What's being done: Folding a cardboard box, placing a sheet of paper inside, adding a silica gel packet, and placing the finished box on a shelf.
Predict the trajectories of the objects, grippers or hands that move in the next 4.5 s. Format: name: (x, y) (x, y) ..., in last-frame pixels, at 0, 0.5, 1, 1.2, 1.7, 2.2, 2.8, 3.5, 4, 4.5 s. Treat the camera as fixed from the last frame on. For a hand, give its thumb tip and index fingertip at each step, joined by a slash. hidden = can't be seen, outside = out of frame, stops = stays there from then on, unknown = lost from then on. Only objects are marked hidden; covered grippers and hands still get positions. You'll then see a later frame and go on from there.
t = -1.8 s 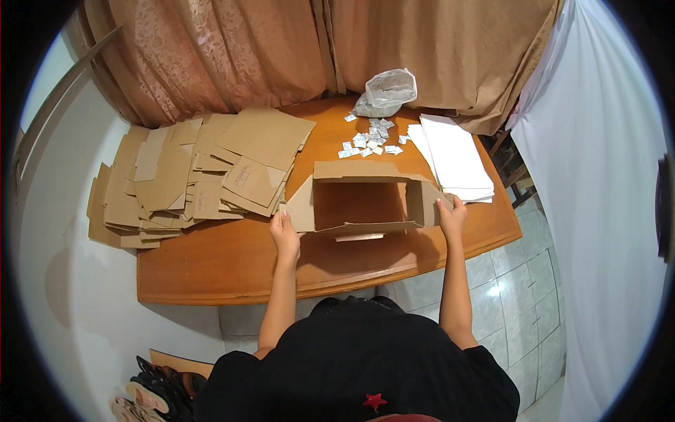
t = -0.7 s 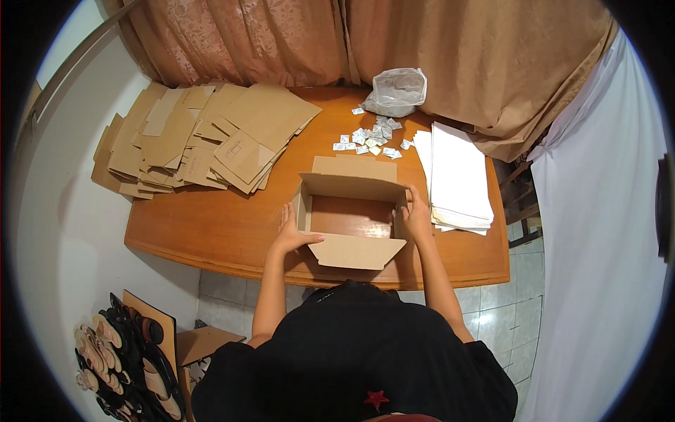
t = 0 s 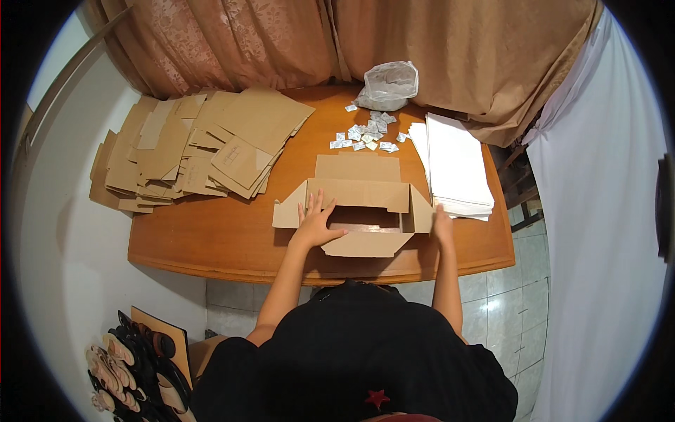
brown cardboard box: (358, 211) (355, 213) (353, 210) (352, 209) (354, 207) (354, 209) (355, 206) (354, 205) (350, 199) (339, 164)
left hand: (345, 235)/(332, 200) (347, 235)/(341, 210) (302, 211)/(286, 198) (287, 212)/(274, 204) (321, 215)/(312, 196) (341, 231)/(334, 214) (332, 212)/(317, 196) (319, 210)/(297, 197) (319, 211)/(303, 213) (365, 204)/(365, 173)
right hand: (435, 204)/(435, 207) (389, 209)/(405, 188) (381, 211)/(404, 181) (380, 221)/(408, 181) (378, 210)/(402, 177) (376, 207)/(394, 178) (387, 193)/(398, 177) (378, 208)/(382, 178) (379, 199)/(386, 172) (407, 177)/(400, 174)

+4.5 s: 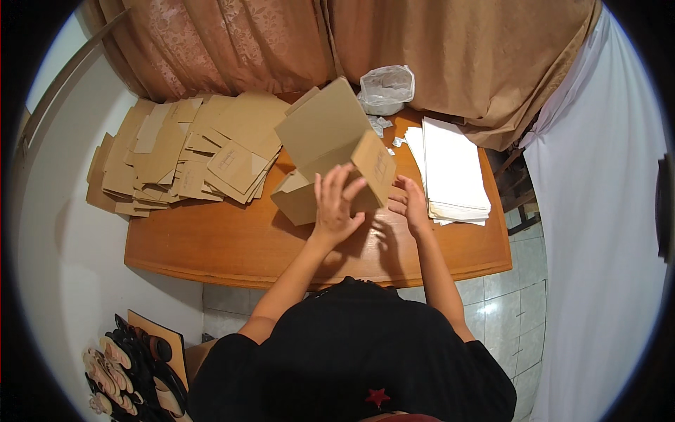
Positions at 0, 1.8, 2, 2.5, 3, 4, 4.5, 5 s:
brown cardboard box: (335, 169) (352, 201) stops
white sheet of paper: (455, 165) (455, 165) (455, 165) (456, 164) (453, 168) (453, 168) (429, 163) (360, 190)
left hand: (361, 210)/(362, 179) (338, 210)/(328, 187) (401, 201)/(400, 180) (430, 186)/(427, 184) (433, 190)/(429, 198) (435, 194)/(427, 195) (416, 171)/(414, 169) (326, 217)/(312, 202)
right hand: (405, 182)/(398, 179) (423, 196)/(431, 188) (427, 200)/(432, 197) (436, 195)/(438, 197) (437, 204)/(440, 199) (434, 208)/(441, 203) (452, 202)/(455, 201) (405, 223)/(405, 208)

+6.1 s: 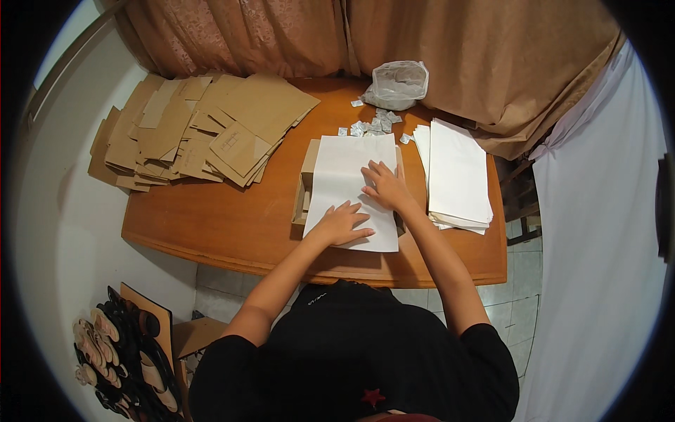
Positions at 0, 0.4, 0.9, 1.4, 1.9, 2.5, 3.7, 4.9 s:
white sheet of paper: (353, 193) (352, 185) (354, 180) (352, 177) (353, 179) (353, 188) (339, 199) (339, 200)
left hand: (371, 234)/(367, 217) (383, 226)/(366, 213) (339, 175)/(330, 171) (321, 167)/(313, 168) (317, 165)/(313, 168) (318, 171)/(310, 171) (371, 204)/(372, 180) (366, 203)/(371, 180)
right hand: (365, 190)/(366, 169) (367, 184)/(365, 167) (392, 176)/(402, 166) (393, 177)/(398, 178) (393, 180)/(400, 185) (397, 184)/(401, 190) (392, 154)/(392, 150) (385, 153)/(385, 150)

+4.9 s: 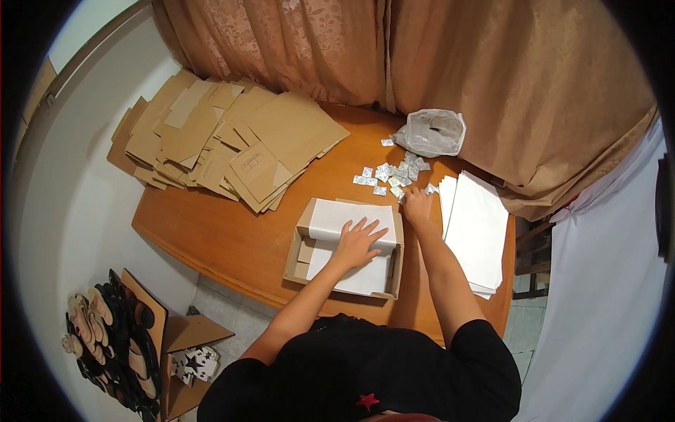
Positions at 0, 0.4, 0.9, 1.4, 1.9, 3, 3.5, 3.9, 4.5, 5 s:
white sheet of paper: (350, 245) (349, 246) (352, 244) (350, 242) (353, 240) (346, 260) (349, 265) (347, 261) (345, 259) hidden
small silica gel packet: (403, 199) (402, 201) (401, 199) (348, 265) (348, 265) (348, 265) (348, 265) (348, 265) hidden hidden
left hand: (377, 252)/(386, 230) (376, 252)/(386, 229) (366, 235)/(370, 220) (316, 214)/(311, 209) (329, 211)/(318, 201) (305, 233)/(305, 225) (311, 253)/(306, 226) (308, 255)/(306, 232) (297, 256)/(291, 253) (303, 250)/(297, 237)
right hand: (405, 200)/(406, 196) (405, 204)/(407, 198) (400, 203)/(402, 201) (390, 223)/(401, 216) (395, 218)/(402, 221) (403, 259)/(403, 249) (397, 261)/(409, 246) (395, 265)/(409, 250) (396, 223)/(414, 214) (388, 256)/(397, 243)

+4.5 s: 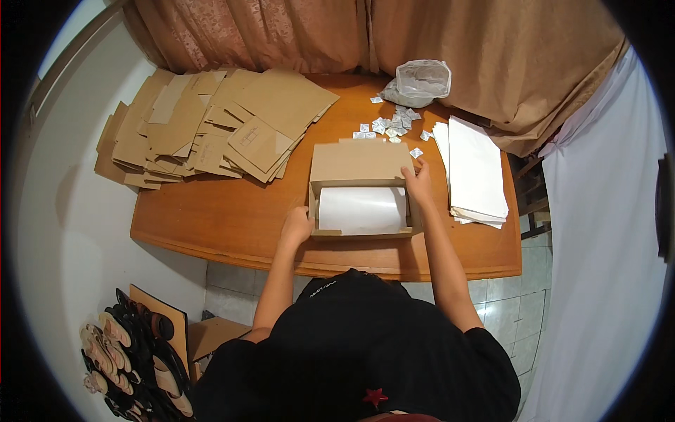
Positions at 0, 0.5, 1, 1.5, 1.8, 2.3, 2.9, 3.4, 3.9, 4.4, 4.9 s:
brown cardboard box: (363, 198) (361, 189) (361, 186) (362, 184) (362, 184) (352, 198) (267, 219) (68, 153) hidden hidden hidden
left hand: (314, 216)/(307, 215) (321, 207)/(312, 196) (328, 207)/(301, 187) (337, 201)/(319, 182) (339, 204)/(319, 185) (327, 209)/(301, 205) (287, 270)/(265, 260) (76, 239)/(60, 221) unknown
right hand: (404, 167)/(418, 158) (406, 195)/(410, 182) (391, 211)/(400, 196) (390, 211)/(397, 198) (389, 222)/(395, 205) (397, 218)/(399, 199) (322, 263)/(316, 219) (128, 196)/(127, 146) unknown

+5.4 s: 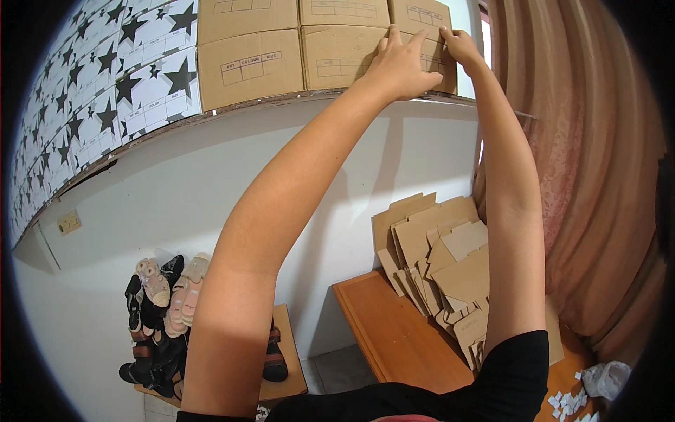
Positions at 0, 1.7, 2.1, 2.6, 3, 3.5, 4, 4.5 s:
brown cardboard box: (519, 345) (519, 345) (526, 341) (531, 363) (535, 398) (537, 413) outside outside
left hand: (436, 80)/(420, 32) (485, 387)/(492, 371) (498, 367)/(492, 366) (528, 335)/(525, 338) (547, 352)/(546, 359) (530, 362)/(539, 361) (493, 410)/(495, 404) outside/(501, 406)
right hand: (437, 27)/(444, 36) (487, 400)/(487, 397) (509, 402)/(511, 398) (528, 407)/(529, 415) outside outside unknown

